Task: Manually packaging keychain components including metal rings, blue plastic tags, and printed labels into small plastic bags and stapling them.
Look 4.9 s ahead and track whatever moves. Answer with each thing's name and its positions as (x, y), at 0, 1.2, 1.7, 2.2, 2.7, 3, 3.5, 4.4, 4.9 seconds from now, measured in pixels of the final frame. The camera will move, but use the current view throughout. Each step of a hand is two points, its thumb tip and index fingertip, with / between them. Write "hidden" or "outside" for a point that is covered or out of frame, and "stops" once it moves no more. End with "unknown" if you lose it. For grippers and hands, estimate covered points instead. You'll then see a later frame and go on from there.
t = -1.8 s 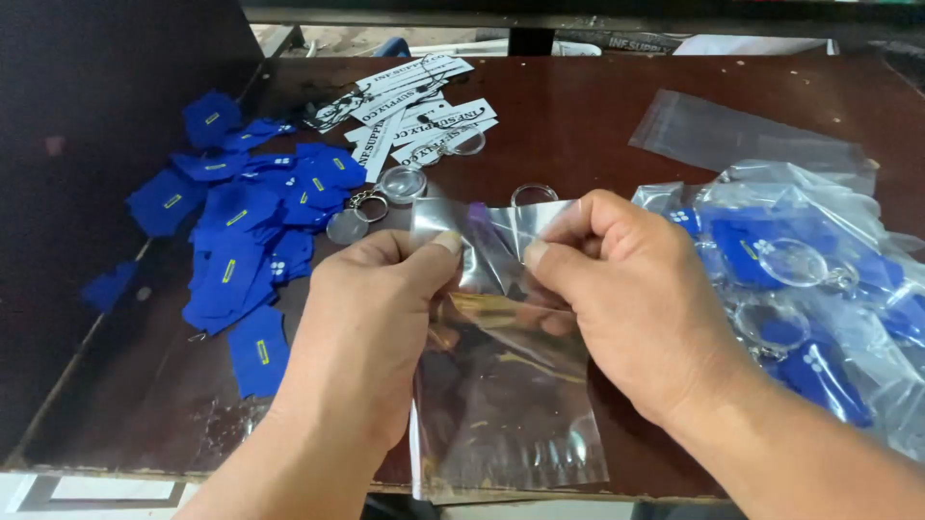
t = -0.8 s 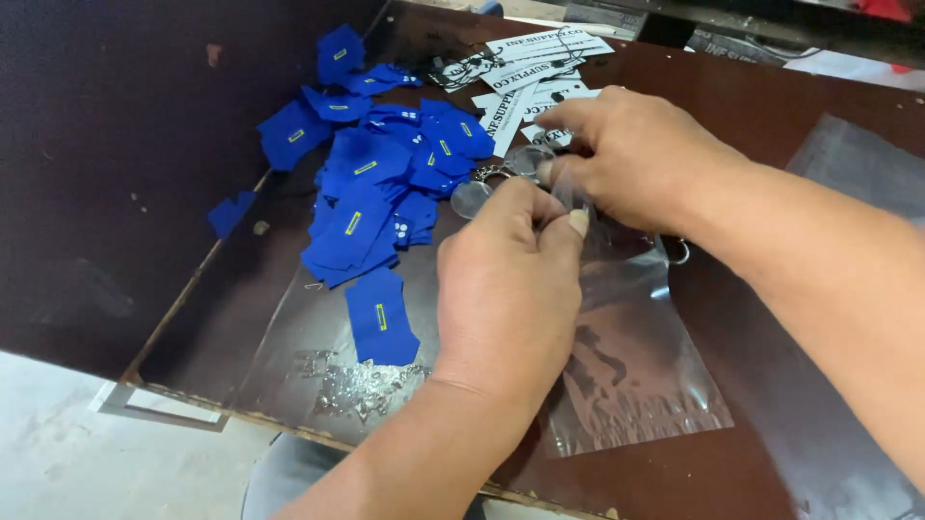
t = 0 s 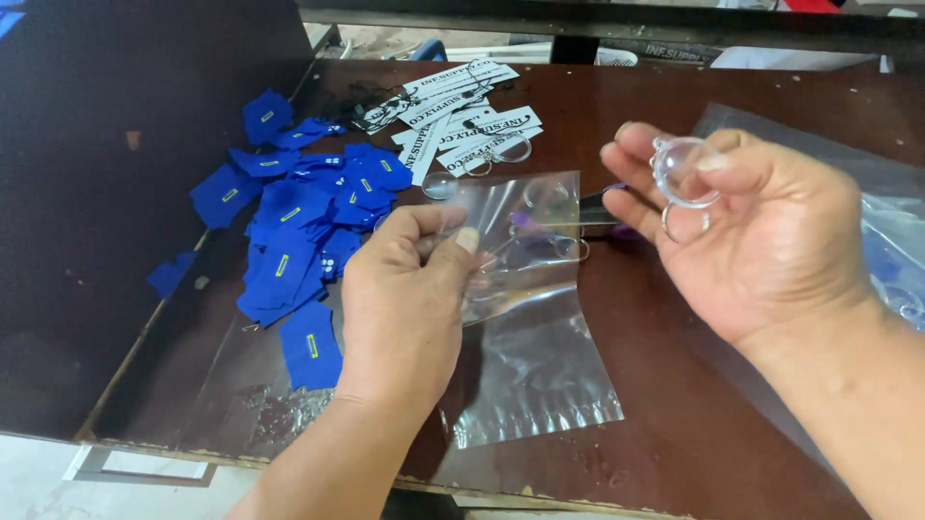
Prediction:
clear plastic bag: (528, 311) (544, 312) (545, 323) (544, 333) (546, 343) (543, 343) (553, 335) (550, 346) (547, 351)
clear round keychain with metal ring: (687, 173) (595, 195) (612, 171) (614, 182) (634, 167) (618, 175) (607, 181) (592, 190) (579, 233)
left hand: (466, 235)/(469, 214) (500, 240)/(497, 231) (511, 249)/(505, 239) (513, 254)/(514, 250) (522, 260)/(515, 258) (518, 261)/(509, 260) (526, 273)/(508, 264) stops
right hand: (708, 181)/(700, 172) (599, 184)/(604, 179) (618, 157)/(623, 142) (625, 166)/(638, 175) (641, 171)/(653, 173) (628, 174)/(637, 178) (622, 182)/(630, 188) (605, 200)/(614, 195) (597, 223)/(581, 202)

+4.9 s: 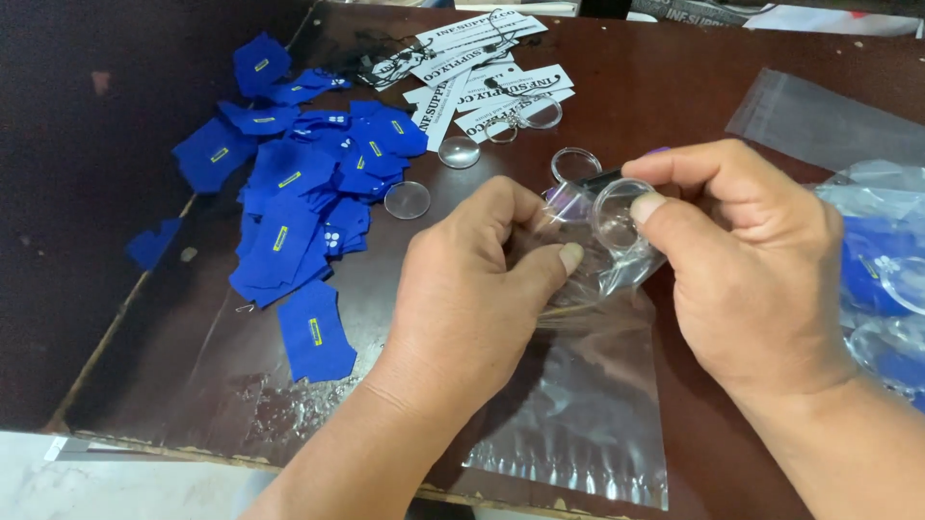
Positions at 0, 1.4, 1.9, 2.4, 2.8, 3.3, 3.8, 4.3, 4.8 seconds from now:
clear plastic bag: (581, 347) (587, 356) (569, 312) (552, 309) (523, 301) (501, 295) (448, 300) (469, 319) (515, 341)
clear round keychain with metal ring: (624, 214) (608, 271) (584, 205) (528, 201) (499, 195) (489, 193) (488, 200) (504, 225) (510, 234)
purple and black stapler: (607, 183) (607, 183) (607, 183) (607, 183) (607, 183) (607, 183) (607, 183) (648, 204) (681, 149)
left hand: (566, 254)/(546, 251) (561, 250)/(552, 258) (581, 209)/(543, 195) (527, 202)/(508, 199) (456, 205)/(464, 204) (444, 198)/(454, 178) (352, 170)/(366, 188) (407, 219)/(414, 233) (455, 232)/(460, 242)
right hand: (647, 203)/(631, 179) (605, 273)/(606, 236) (601, 189)/(551, 135) (660, 129)/(630, 113) (579, 271)/(558, 246) (568, 252)/(548, 236) (517, 276)/(518, 220) (507, 267)/(511, 230) (677, 164)/(692, 121)

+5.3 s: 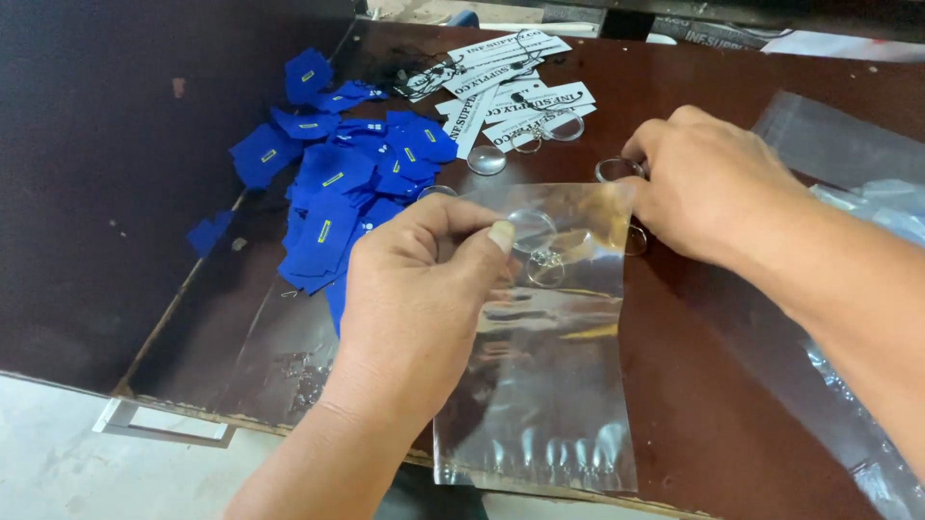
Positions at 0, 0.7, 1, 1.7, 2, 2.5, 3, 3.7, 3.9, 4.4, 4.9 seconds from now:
clear plastic bag: (542, 332) (555, 327) (560, 320) (569, 324) (573, 317) (590, 328) (596, 276) (596, 300) (593, 301) (587, 312) (620, 338)
clear round keychain with metal ring: (530, 233) (530, 237) (535, 246) (534, 249) (534, 246) (533, 242) (532, 238) (542, 251) (545, 255) (552, 265) hidden
clear round keychain with metal ring: (619, 173) (604, 182) (686, 102) (609, 183) (621, 224) (659, 285) (584, 187) (602, 214) (598, 225) (618, 248) (681, 278)
purple and black stapler: (705, 162) (750, 166) stops
left hand: (500, 233)/(514, 244) (505, 222)/(521, 236) (531, 226)/(526, 240) (562, 254)/(532, 256) (563, 246)/(542, 244) (585, 231)/(585, 231) (517, 160)/(526, 178) (574, 174)/(566, 177) (578, 186)/(577, 189) (563, 212)/(577, 206) (589, 202)/(592, 206)
right hand: (616, 183)/(631, 155) (577, 188)/(616, 180) (673, 112)/(647, 54) (597, 162)/(605, 154) (601, 192)/(577, 191) (642, 203)/(595, 227) (650, 189)/(658, 57) (580, 225)/(596, 178) (613, 215)/(605, 196) (615, 216)/(610, 231) (624, 243)/(622, 196)

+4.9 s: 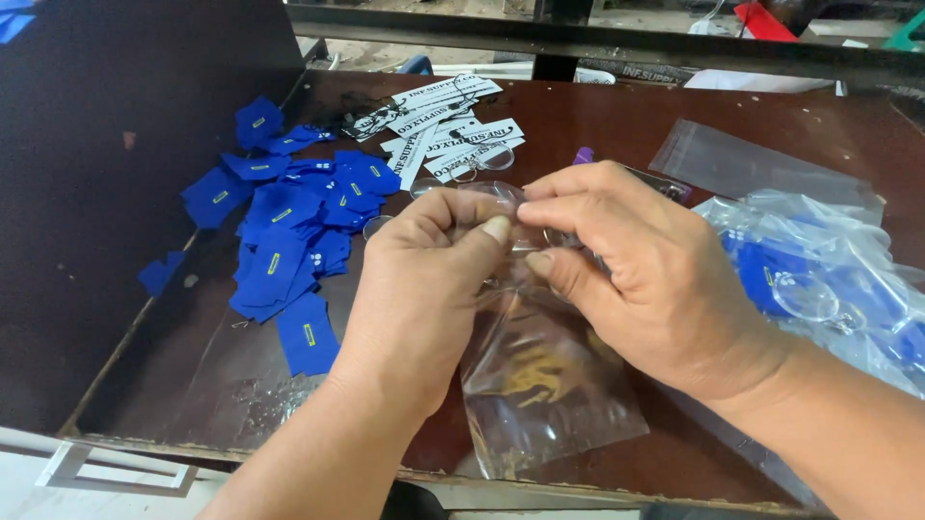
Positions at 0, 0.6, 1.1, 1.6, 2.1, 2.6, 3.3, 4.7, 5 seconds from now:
clear plastic bag: (538, 335) (529, 288) (510, 251) (521, 279) (516, 278) (520, 282) (528, 290) (554, 234) (572, 242)
clear round keychain with metal ring: (523, 267) (556, 257) (518, 312) (517, 323) (516, 331) (508, 332) (519, 338) hidden hidden
clear plastic disc: (426, 190) (426, 190) (426, 190) (426, 190) (426, 190) (426, 190) (474, 208) (605, 149) (623, 119)
left hand: (507, 219)/(509, 222) (513, 214)/(532, 208) (493, 152)/(500, 153) (475, 215)/(485, 243) (469, 241)/(479, 261) (470, 262)/(480, 279) (478, 268)/(488, 285) (527, 169)/(540, 186) (549, 172)/(556, 183)
right hand: (531, 252)/(525, 212) (587, 134)/(575, 143) (568, 163)/(559, 155) (524, 196)/(529, 189) (571, 159)/(551, 178) (448, 191)/(420, 153) (500, 224)/(485, 209) (606, 135)/(616, 145) (626, 99)/(637, 103)

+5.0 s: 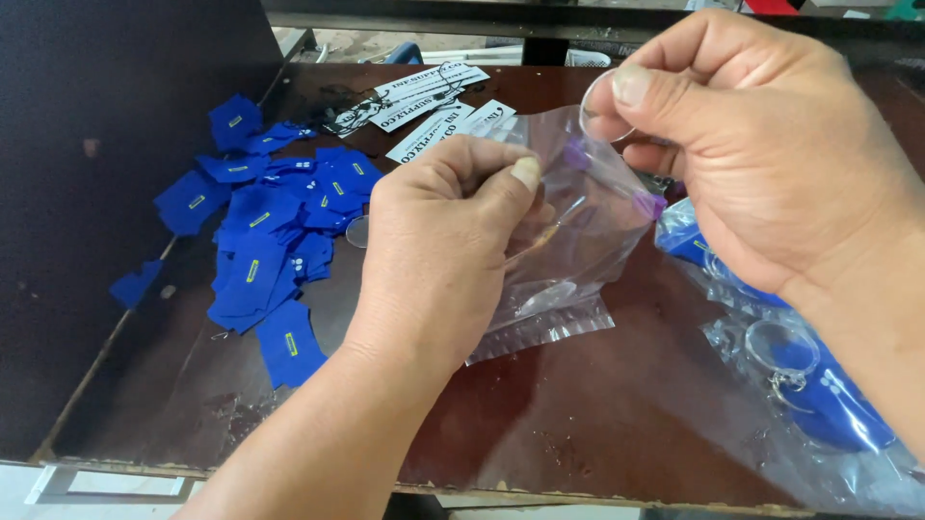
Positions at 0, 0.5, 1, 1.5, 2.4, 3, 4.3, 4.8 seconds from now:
clear plastic bag: (561, 238) (599, 218) (544, 278) (544, 287) (525, 274) (506, 263) (526, 273) (528, 275)
clear round keychain with metal ring: hidden hidden (551, 322) (550, 324) (535, 322) (504, 315) (508, 323) (507, 324)
clear round keychain with metal ring: hidden (610, 299) (551, 322) (550, 324) (535, 322) (504, 315) (508, 323) (507, 324)
clear plastic disc: (610, 105) (607, 91) (552, 186) (547, 190) (556, 269) hidden (542, 147) (543, 165)
left hand: (534, 165)/(542, 177) (556, 97)/(568, 118) (508, 188)/(524, 207) (513, 208)/(521, 214) (461, 201)/(473, 197) (456, 193)/(462, 190) (496, 201)/(505, 205) (503, 205)/(511, 211)
right hand: (614, 82)/(626, 86) (599, 57)/(611, 81) (548, 174)/(554, 174) (542, 179)/(546, 172) (620, 170)/(612, 155) (560, 282)/(563, 258) (554, 141)/(551, 122) (554, 161)/(545, 142)

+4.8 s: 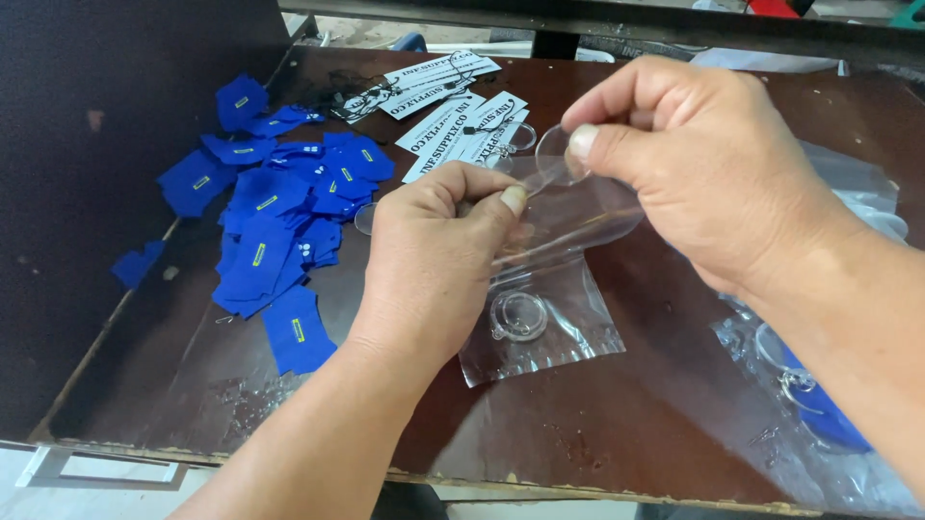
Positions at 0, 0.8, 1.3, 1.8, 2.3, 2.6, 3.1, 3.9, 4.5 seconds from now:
clear plastic disc: (564, 155) (576, 146) (578, 133) (575, 150) (586, 148) (591, 130) (577, 171) (586, 156) (597, 139)
left hand: (519, 195)/(527, 201) (515, 196)/(523, 205) (519, 200)/(521, 215) (538, 210)/(519, 206) (535, 200)/(522, 202) (535, 207)/(520, 203) (528, 201)/(522, 202) (517, 194)/(516, 199) (531, 212)/(519, 204)
right hand: (573, 152)/(565, 132) (585, 133)/(576, 117) (587, 120)/(577, 101) (589, 132)/(578, 118) (599, 129)/(584, 121) (610, 104)/(602, 97) (595, 145)/(578, 142) (605, 133)/(588, 130) (613, 117)/(608, 111)

